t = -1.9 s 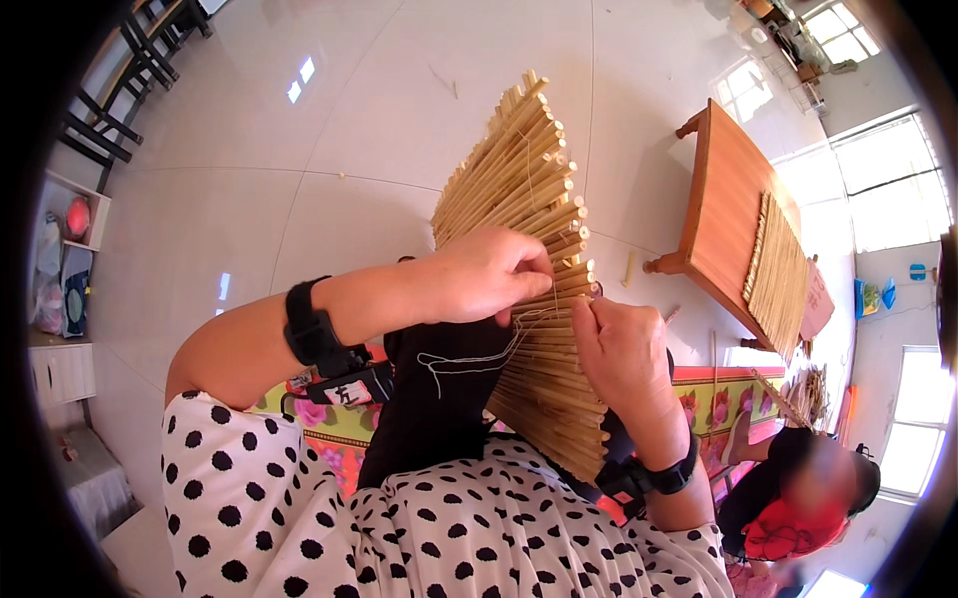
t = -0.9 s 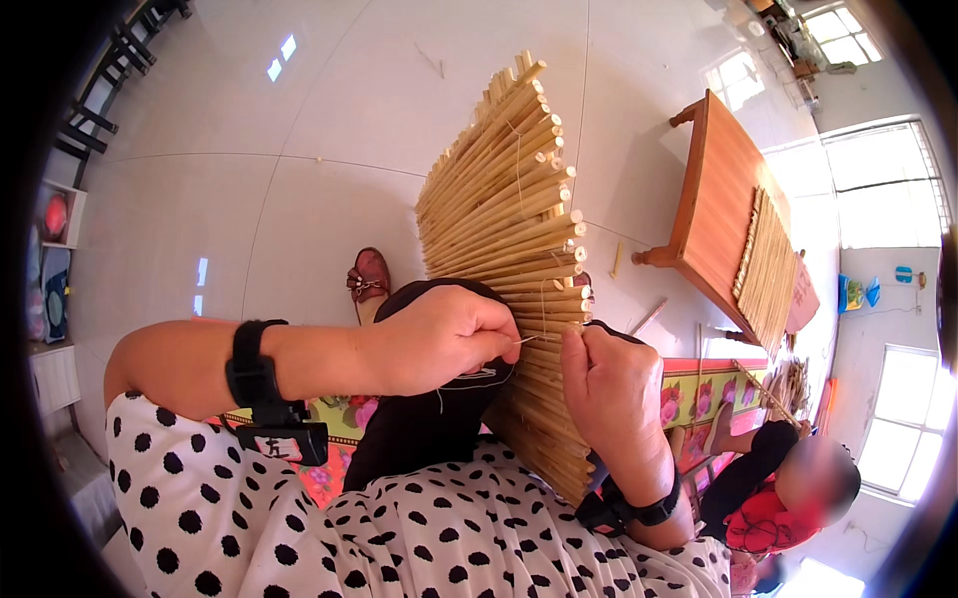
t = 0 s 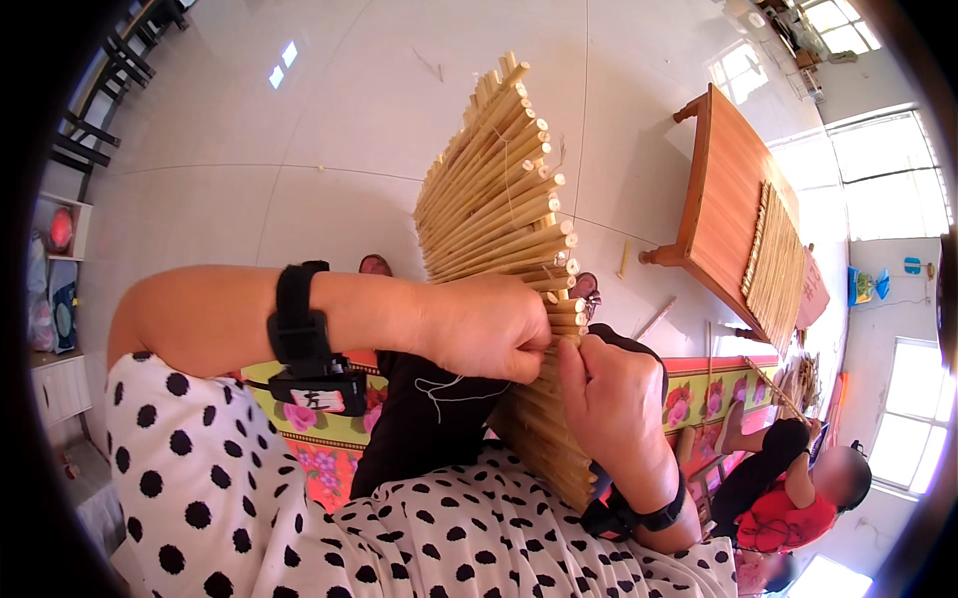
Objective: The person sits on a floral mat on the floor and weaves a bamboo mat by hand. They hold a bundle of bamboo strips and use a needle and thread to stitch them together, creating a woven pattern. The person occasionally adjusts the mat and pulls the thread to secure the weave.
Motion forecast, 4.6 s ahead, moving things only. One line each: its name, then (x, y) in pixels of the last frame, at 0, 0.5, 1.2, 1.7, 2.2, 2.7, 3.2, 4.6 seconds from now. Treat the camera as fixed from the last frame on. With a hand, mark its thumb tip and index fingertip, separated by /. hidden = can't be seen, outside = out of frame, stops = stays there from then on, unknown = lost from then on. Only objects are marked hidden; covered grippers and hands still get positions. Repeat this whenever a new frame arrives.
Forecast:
bamboo stick mat: (512, 266) (513, 258) (513, 259) (515, 262) (514, 262) (507, 287) (510, 274) (519, 291)
needle with white thread: (551, 342) (555, 334) (555, 339) (542, 341) (539, 343) (532, 349) stops
gray cloth scrap: hidden hidden hidden hidden hidden (280, 384) (294, 376) (465, 330)
left hand: (522, 372)/(502, 368) (546, 344)/(519, 342) (525, 361)/(505, 353) (520, 354)/(490, 342) (509, 368)/(485, 358) (287, 307)/(278, 294) (297, 387)/(279, 382) (395, 224)/(408, 204)
right hand: (560, 346)/(581, 370) (563, 342)/(582, 366) (563, 346)/(585, 375) (558, 340)/(582, 367) (555, 345)/(579, 372) (603, 327)/(621, 361) (619, 324)/(634, 363) (549, 314)/(563, 334)

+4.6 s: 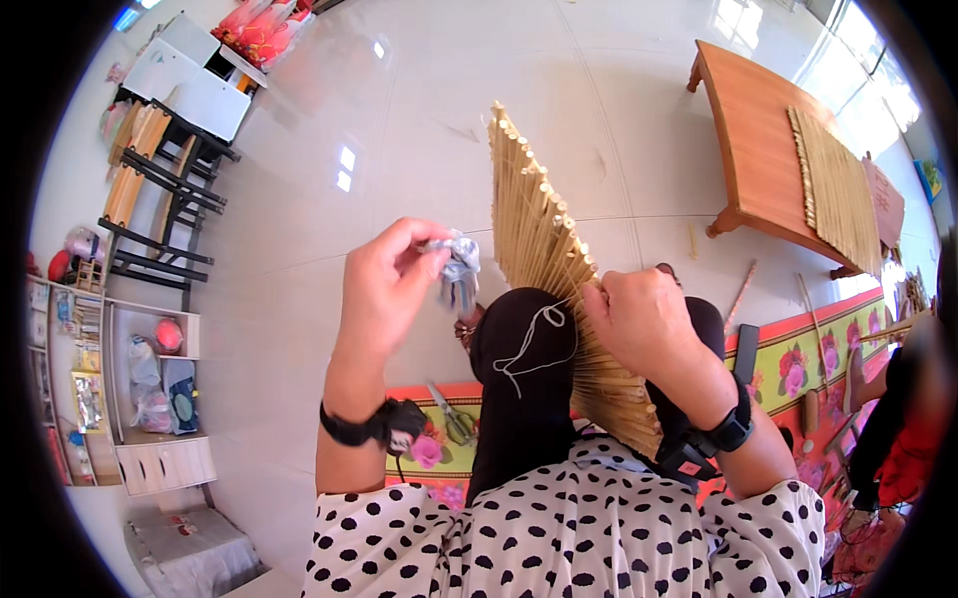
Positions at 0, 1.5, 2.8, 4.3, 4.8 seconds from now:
needle with white thread: (569, 305) hidden hidden (624, 343) (632, 334)
gray cloth scrap: (460, 269) (541, 339) (575, 320) (404, 406) (404, 406)
left hand: (443, 246)/(448, 231) (558, 305)/(543, 301) (536, 336)/(527, 335) (443, 356)/(439, 326) (608, 347)/(609, 356)
right hand: (588, 287)/(612, 304) (585, 295)/(603, 314) (608, 321)/(601, 302) (654, 323)/(646, 323) (645, 327)/(638, 317)

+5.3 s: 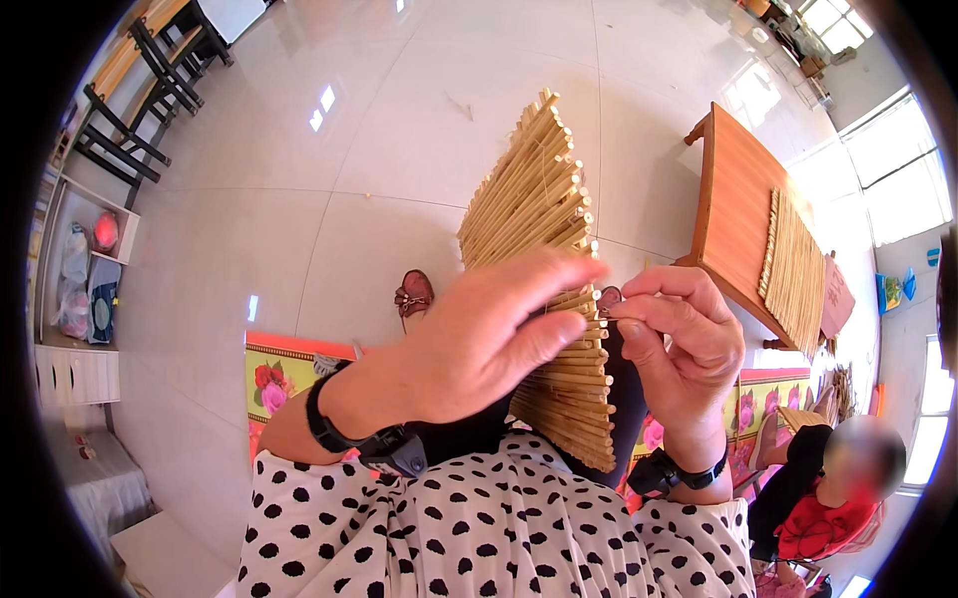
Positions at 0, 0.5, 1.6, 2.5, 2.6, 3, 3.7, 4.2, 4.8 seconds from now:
bamboo stick mat: (546, 247) (546, 247) (547, 257) (525, 234) (524, 233) (525, 235) (527, 241) (536, 227) (561, 229)
needle with white thread: (608, 317) (419, 230) (512, 286) (577, 298) (578, 297) (577, 299) stops
left hand: (578, 322)/(589, 271) (377, 183)/(406, 178) (482, 267)/(489, 274) (555, 317)/(569, 301) (555, 319)/(570, 303) (555, 320)/(566, 304) (556, 311)/(564, 299) stops
right hand: (625, 318)/(623, 309) (644, 303)/(637, 282) (580, 356)/(599, 302) (596, 361)/(607, 311) (597, 361)/(607, 311) (599, 361)/(607, 316) (600, 367)/(616, 309) (592, 369)/(606, 301) (578, 369)/(594, 298)

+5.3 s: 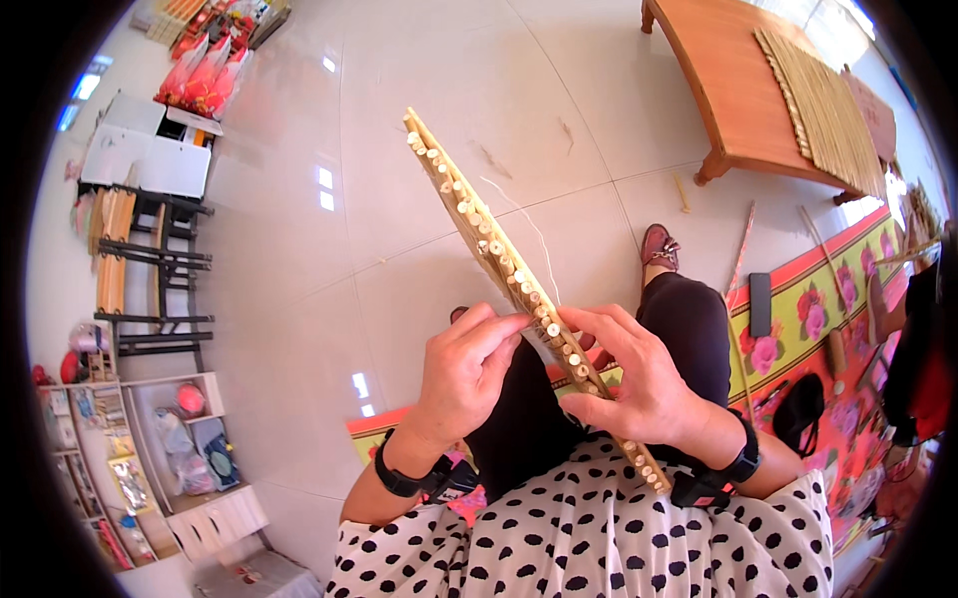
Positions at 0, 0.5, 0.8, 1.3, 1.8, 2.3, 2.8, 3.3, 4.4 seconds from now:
bamboo stick mat: (527, 299) (526, 289) (524, 291) (518, 298) (517, 285) (515, 281) (515, 280) (480, 329) (483, 332)
needle with white thread: (533, 320) (546, 317) (540, 323) (509, 337) (495, 344) (493, 348) (490, 354) (404, 384) (398, 394)
left hand: (513, 338)/(525, 320) (524, 332)/(535, 317) (532, 333)/(530, 326) (492, 353)/(493, 347) (477, 361)/(486, 348) (476, 358)/(484, 350) (480, 355)/(481, 350) (405, 383)/(412, 381) (406, 390)/(411, 373)
right hand: (568, 400)/(566, 314) (584, 397)/(576, 308) (582, 410)/(570, 317) (564, 416)/(557, 317) (558, 420)/(556, 323) (552, 423)/(547, 330) (549, 434)/(546, 333) (483, 467)/(477, 376) (498, 489)/(480, 402)

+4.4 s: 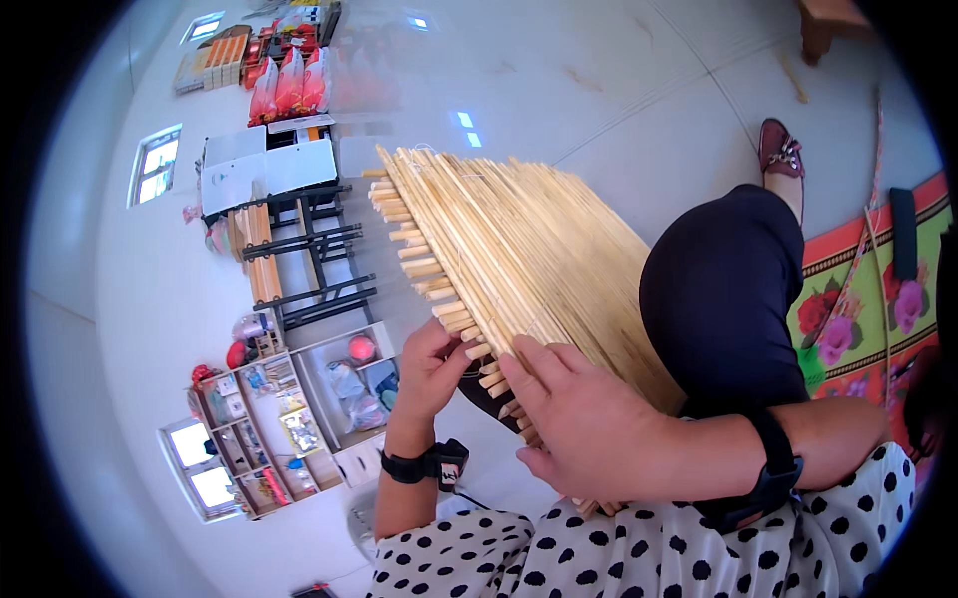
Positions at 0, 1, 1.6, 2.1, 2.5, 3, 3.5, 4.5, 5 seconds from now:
bamboo stick mat: (524, 284) (539, 221) (533, 219) (574, 207) (572, 205) (576, 201) (574, 202) (569, 205) (566, 207)
needle with white thread: (467, 342) (584, 263) (580, 273) (542, 299) (563, 250) (584, 251) (587, 252) (582, 255) (580, 256)
left hand: (475, 338)/(480, 322) (573, 274)/(554, 280) (572, 302)/(558, 303) (536, 328)/(517, 328) (562, 282)/(553, 250) (574, 293)/(575, 258) (576, 296)/(580, 259) (572, 298)/(575, 264) (569, 299)/(573, 266)
right hand: (527, 443)/(519, 356) (574, 281)/(628, 289) (580, 277)/(635, 291) (620, 222)/(679, 249) (624, 219)/(669, 250) (628, 221)/(671, 262) (623, 226)/(667, 262) (620, 230)/(658, 265) (616, 231)/(656, 269)

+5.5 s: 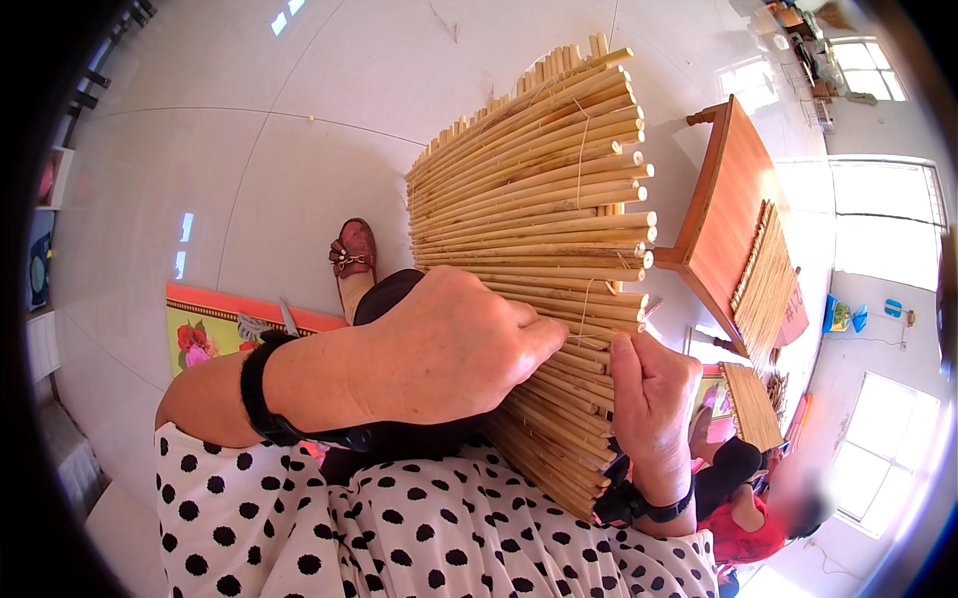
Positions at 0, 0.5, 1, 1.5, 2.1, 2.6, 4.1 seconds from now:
bamboo stick mat: (543, 265) (544, 262) (541, 269) (544, 273) (552, 295) (567, 302) (583, 294)
needle with white thread: (573, 333) (572, 336) (581, 328) (571, 317) (529, 319) (504, 311) (530, 320)
left hand: (509, 356)/(550, 331) (504, 355)/(534, 335) (524, 350)/(519, 353) (526, 332)/(534, 327) (504, 317)/(514, 314) (470, 323)/(483, 314) (511, 332)/(487, 314)
right hand: (616, 339)/(628, 375) (614, 339)/(626, 376) (611, 332)/(616, 361) (605, 337)/(608, 356) (574, 357)/(576, 351) (540, 402)/(565, 342) (584, 360)/(582, 373)

